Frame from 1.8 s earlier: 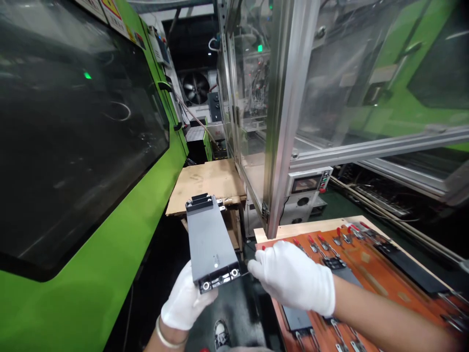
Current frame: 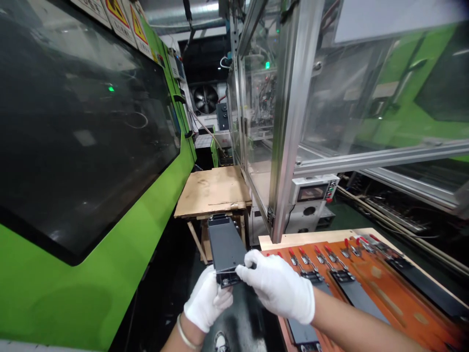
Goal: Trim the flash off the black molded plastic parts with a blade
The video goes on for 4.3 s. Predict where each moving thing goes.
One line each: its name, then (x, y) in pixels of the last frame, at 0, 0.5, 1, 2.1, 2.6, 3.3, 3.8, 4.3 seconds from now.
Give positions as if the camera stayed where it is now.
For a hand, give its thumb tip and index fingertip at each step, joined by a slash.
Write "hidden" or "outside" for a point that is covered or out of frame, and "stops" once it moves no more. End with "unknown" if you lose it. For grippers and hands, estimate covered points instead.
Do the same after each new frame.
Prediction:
black molded plastic part: (226, 250) (222, 242) (232, 252) (215, 237) (217, 240) (218, 244) (217, 246) (216, 250)
thin metal trimming blade: hidden hidden (271, 253) (221, 245) (220, 245) (224, 252) (220, 256) (249, 248)
left hand: (232, 276)/(225, 282) (238, 273)/(242, 269) (209, 247)/(213, 253) (207, 239)/(206, 226) unknown
right hand: (254, 279)/(241, 275) (245, 262)/(247, 259) (262, 255)/(254, 254) (218, 256)/(212, 264) (227, 249)/(220, 255) (225, 261)/(221, 268) (221, 264)/(220, 271) (237, 254)/(240, 262)

